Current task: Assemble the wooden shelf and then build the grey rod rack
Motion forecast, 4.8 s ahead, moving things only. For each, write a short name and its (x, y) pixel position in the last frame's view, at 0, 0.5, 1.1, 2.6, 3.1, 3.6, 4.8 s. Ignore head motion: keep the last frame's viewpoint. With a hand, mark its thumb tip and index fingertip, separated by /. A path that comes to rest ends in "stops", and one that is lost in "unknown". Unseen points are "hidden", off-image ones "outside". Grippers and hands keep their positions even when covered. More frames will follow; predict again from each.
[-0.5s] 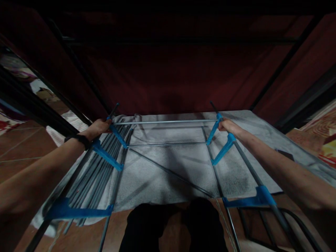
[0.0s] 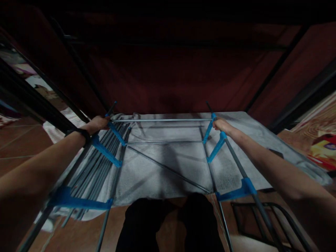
grey metal rod: (169, 169) (169, 169) (169, 169) (172, 160) (161, 149) (169, 158) (173, 161)
left hand: (111, 118)/(109, 124) (110, 115)/(112, 123) (100, 151)/(99, 142) unknown
right hand: (212, 126)/(213, 123) (215, 124)/(215, 123) (194, 139)/(189, 131) (183, 170)/(177, 165) (180, 158)/(175, 154) (184, 163)/(178, 160) (187, 164)/(182, 161)

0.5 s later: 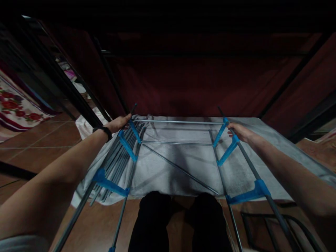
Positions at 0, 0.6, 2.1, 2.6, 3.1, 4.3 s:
grey metal rod: (180, 168) (180, 168) (183, 160) (173, 148) (180, 157) (183, 160)
left hand: (133, 115)/(134, 122) (127, 143)/(125, 136) unknown
right hand: (227, 128)/(227, 127) (206, 139)/(201, 132) (193, 169)/(188, 164) (191, 158)/(186, 154) (194, 163)/(189, 160) (197, 164)/(192, 161)

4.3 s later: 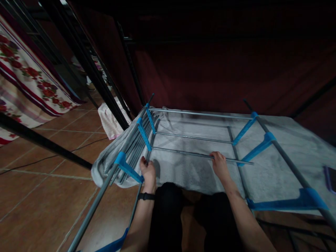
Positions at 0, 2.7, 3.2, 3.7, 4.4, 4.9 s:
grey rack side frame with blue brackets: (256, 151) (256, 151) (261, 149) stops
grey metal rod: (198, 155) (189, 154) (186, 155) (184, 157) stops
right hand: (214, 160)/(209, 157) (208, 169)/(205, 162) (247, 169)/(250, 163) (245, 162)/(244, 162) stops

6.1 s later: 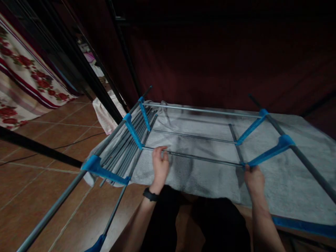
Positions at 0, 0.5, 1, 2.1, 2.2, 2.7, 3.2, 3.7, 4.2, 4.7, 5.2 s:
grey metal rod: (192, 157) (194, 157) (194, 157) (194, 158) (195, 159) (196, 158) (196, 157) (195, 157) (193, 154) (201, 153) (201, 153)
right hand: (246, 167)/(249, 169) (245, 167)/(249, 169) (246, 167)/(249, 169) (178, 156)/(174, 151) (174, 157)/(171, 151) (179, 157)/(171, 151) (179, 157)/(171, 151) (179, 156)/(170, 152) (192, 154)/(188, 152) (254, 171)/(253, 164) (254, 171)/(251, 166)

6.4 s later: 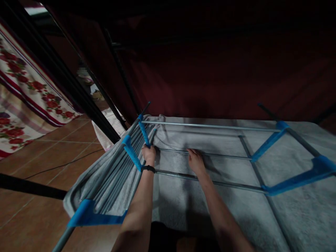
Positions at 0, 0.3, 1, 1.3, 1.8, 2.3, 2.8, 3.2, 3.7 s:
grey rack side frame with blue brackets: (134, 157) (131, 157) (123, 157) (119, 159) (122, 157) (120, 159) stops
grey metal rod: (200, 153) (200, 156) (204, 153) (204, 153) (205, 154) (205, 154) stops
left hand: (151, 147)/(148, 145) (151, 144)/(151, 147) (154, 144)/(154, 147) stops
right hand: (190, 157)/(186, 150) (187, 157)/(184, 154) (187, 154)/(185, 153) (188, 154)/(185, 153) (188, 155)/(185, 154) (188, 156)/(186, 155) (189, 155)/(186, 153) (191, 155)/(188, 153) (192, 157)/(188, 157)

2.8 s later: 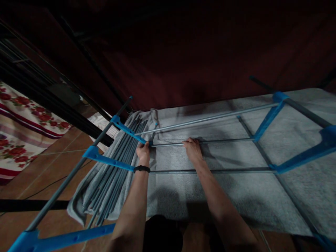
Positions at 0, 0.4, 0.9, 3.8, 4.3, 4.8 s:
grey rack side frame with blue brackets: (111, 162) (114, 162) (111, 162) (125, 161) (127, 163) (129, 166)
grey rack side frame with blue brackets: (304, 155) (304, 155) (304, 155) (304, 155) (298, 159) hidden
grey metal rod: (202, 142) (203, 142) (203, 144) (196, 144) stops
left hand: (148, 142)/(148, 144) (149, 142)/(148, 144) (149, 142)/(147, 144) (152, 146)/(151, 146) (157, 150)/(153, 146) (222, 146)/(227, 141)
right hand: (184, 146)/(181, 145) (186, 146)/(183, 144) (187, 147)/(183, 148) (189, 146)/(185, 141) (254, 144)/(258, 140) unknown

